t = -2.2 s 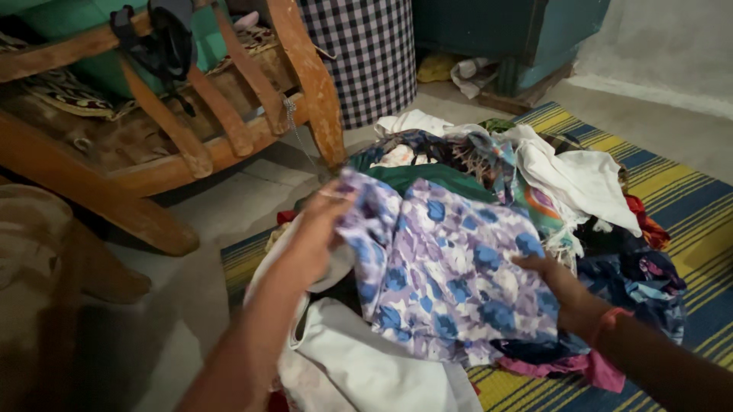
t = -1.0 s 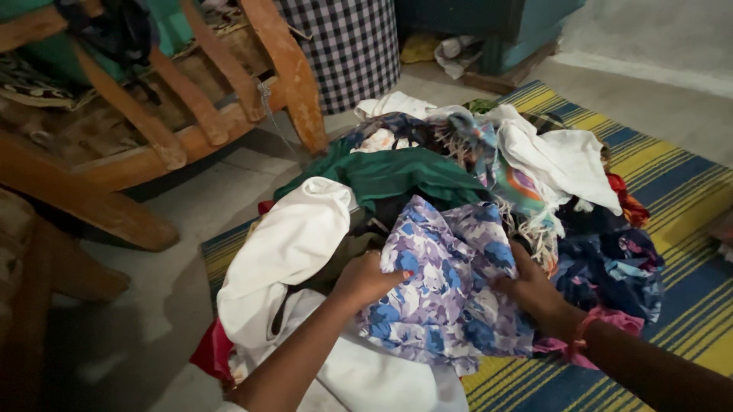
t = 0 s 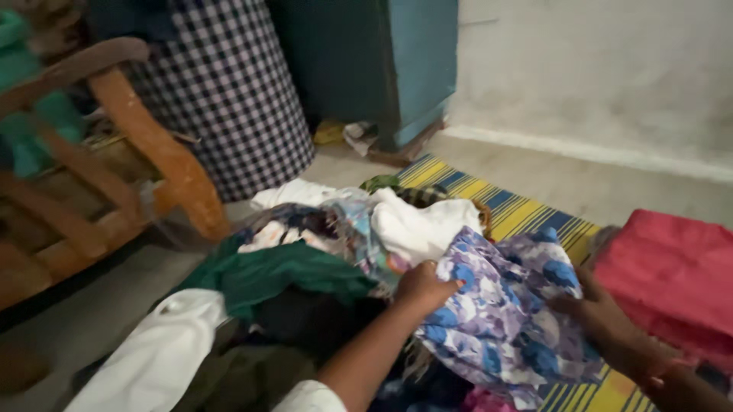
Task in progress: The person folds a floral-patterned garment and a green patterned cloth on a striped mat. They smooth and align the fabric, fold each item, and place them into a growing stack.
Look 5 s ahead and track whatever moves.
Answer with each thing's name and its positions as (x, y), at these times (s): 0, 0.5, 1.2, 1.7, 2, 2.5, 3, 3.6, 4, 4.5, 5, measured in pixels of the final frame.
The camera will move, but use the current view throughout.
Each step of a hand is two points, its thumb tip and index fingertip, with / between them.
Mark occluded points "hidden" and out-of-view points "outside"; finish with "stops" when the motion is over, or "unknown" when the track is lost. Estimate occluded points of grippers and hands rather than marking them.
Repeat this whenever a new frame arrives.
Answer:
purple and blue floral garment: (510, 311) (641, 287) (694, 247) (679, 242) (677, 238) (652, 256) (652, 256) (652, 256) (652, 256) (652, 256) hidden
left hand: (461, 283)/(438, 272) (576, 263)/(548, 253) (624, 263)/(603, 225) (641, 278)/(630, 234) (639, 284)/(640, 239) (618, 284)/(604, 238) (484, 295)/(479, 246) (346, 335)/(336, 319) (342, 354)/(339, 334) (338, 359)/(336, 319) (332, 319)/(321, 309)
right hand: (553, 298)/(546, 269) (694, 275)/(689, 253) outside (715, 273)/outside (654, 266)/(668, 240) (612, 246)/(620, 227) (495, 271)/(500, 265) (361, 310)/(364, 297) (346, 295)/(352, 289) (397, 330)/(398, 325) (330, 353)/(325, 328)

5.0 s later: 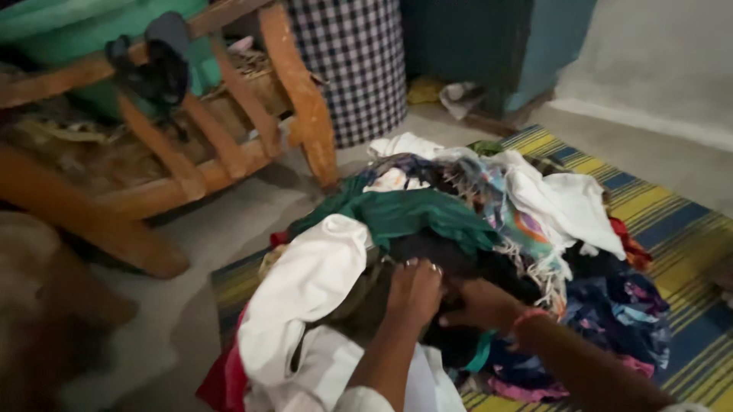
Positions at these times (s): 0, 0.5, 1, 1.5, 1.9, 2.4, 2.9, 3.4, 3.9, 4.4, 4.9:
green cloth with patterned border: (407, 214) (407, 214) (407, 214) (407, 214) (407, 214) (401, 222) (400, 232) (462, 229) (520, 219) (467, 252) (449, 248)
olive green garment: (364, 303) (350, 317) (407, 344) stops
left hand: (443, 290)/(433, 279) (435, 344)/(411, 321) (398, 291)/(383, 274) (391, 271)/(385, 255) (401, 270)/(391, 249) (401, 273)/(386, 232) (398, 262)/(396, 246) (446, 241)/(425, 219) (417, 265)/(386, 234) (420, 280)/(402, 248) (417, 278)/(406, 248)
right hand: (444, 321)/(438, 298) (469, 315)/(468, 301) (463, 274)/(464, 266) (441, 246)/(441, 229) (420, 239)/(427, 212) (420, 265)/(435, 268) (444, 270)/(454, 254) (497, 197)/(497, 196) (623, 143)/(609, 156) (511, 260)/(506, 238) (473, 285)/(483, 278)

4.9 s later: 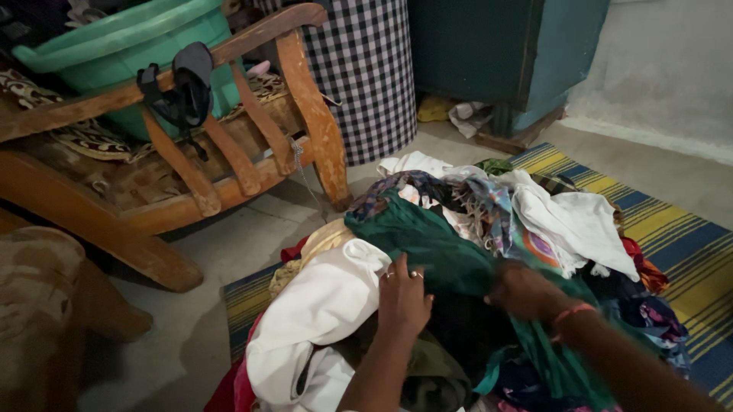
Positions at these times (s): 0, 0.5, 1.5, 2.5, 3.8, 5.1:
green cloth with patterned border: (464, 265) (475, 296) (480, 302) (505, 297) (536, 279) (524, 304)
left hand: (431, 296)/(420, 266) (416, 292)/(418, 266) (412, 280)/(414, 279) (460, 227)/(440, 226) (414, 245)/(405, 241) (454, 219)/(442, 206)
right hand: (488, 304)/(499, 298) (474, 310)/(487, 310) (474, 303)/(484, 308) (489, 236)/(496, 222) (598, 170)/(598, 180) (514, 179)/(502, 191)

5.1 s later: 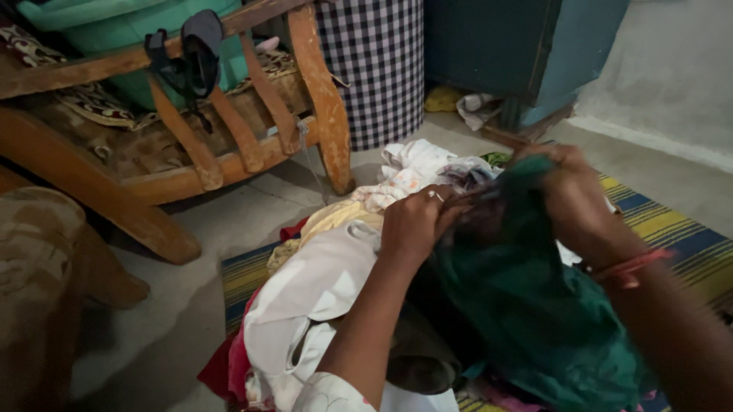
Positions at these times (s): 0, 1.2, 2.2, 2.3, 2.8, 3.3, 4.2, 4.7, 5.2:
green cloth with patterned border: (527, 292) (528, 322) (551, 304) (551, 305) (519, 298) (500, 311) (489, 324) (507, 253) (497, 297)
left hand: (461, 207)/(450, 193) (479, 214)/(450, 213) (428, 272)/(399, 264) (433, 289)/(404, 278) (306, 113)/(329, 124) (202, 150)/(225, 167) (431, 272)/(416, 268) (308, 187)/(307, 204) (325, 208)/(311, 212)
right hand: (525, 170)/(512, 181) (505, 187)/(492, 178) (594, 187)/(596, 191) (599, 176)/(601, 185) (622, 190)/(614, 197) (651, 221)/(657, 219) (483, 292)/(489, 286) (634, 212)/(640, 209) (621, 249)/(613, 232)

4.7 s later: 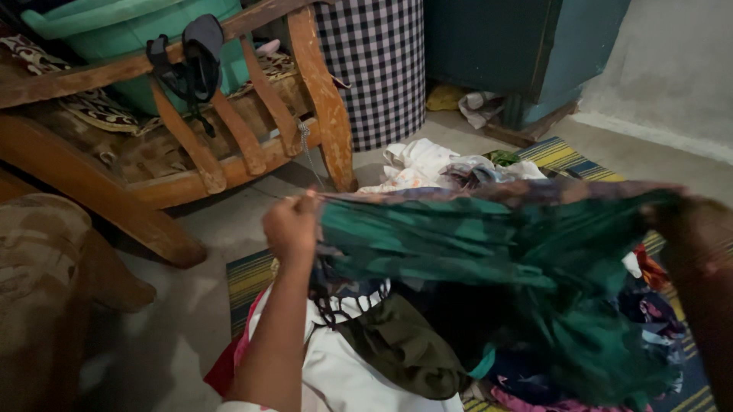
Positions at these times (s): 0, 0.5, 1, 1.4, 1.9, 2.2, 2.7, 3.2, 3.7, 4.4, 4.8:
green cloth with patterned border: (510, 252) (500, 297) (494, 284) (515, 278) (481, 263) (471, 295) (475, 286) (496, 296) (497, 302) (523, 241) (533, 276)
left hand: (309, 191)/(309, 207) (326, 211)/(312, 215) (462, 381)/(445, 344) (424, 230)/(406, 249) (253, 184)/(275, 204) (292, 186)/(306, 193) (246, 191)/(270, 209) (211, 205)/(235, 206) (323, 123)/(341, 146) (383, 237)/(379, 199) (380, 209)/(384, 191)
right hand: (637, 208)/(643, 205) (625, 246)/(616, 229) (514, 329)/(501, 302) (590, 232)/(585, 236) (625, 258)/(628, 249) (530, 279)/(518, 249) (571, 245)/(565, 243) (652, 232)/(656, 223) (445, 305)/(450, 268) (591, 187)/(595, 194) (614, 244)/(627, 217)

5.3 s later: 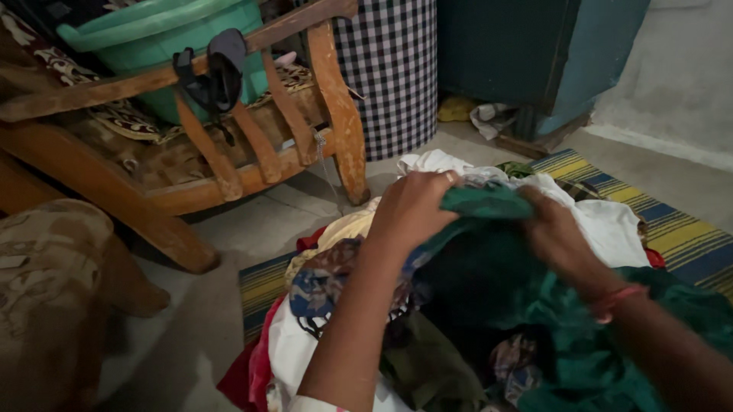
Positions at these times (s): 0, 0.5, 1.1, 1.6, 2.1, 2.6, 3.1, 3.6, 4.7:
green cloth with patterned border: (538, 292) (559, 266) (547, 316) (565, 306) (586, 302) (558, 309) (543, 318) (540, 313) (529, 298)
left hand: (460, 215)/(462, 191) (392, 249)/(385, 237) (496, 222)/(488, 216) (439, 327)/(430, 263) (449, 269)/(440, 264) (379, 204)/(376, 202) (469, 266)/(456, 204) (471, 213)/(458, 217) (395, 144)/(400, 145)
right hand: (522, 215)/(511, 202) (633, 187)/(632, 190) (489, 251)/(490, 242) (605, 176)/(587, 179) (646, 177)/(632, 182) (654, 183)/(636, 191) (516, 223)/(509, 223) (533, 222)/(526, 216) (552, 221)/(555, 213)

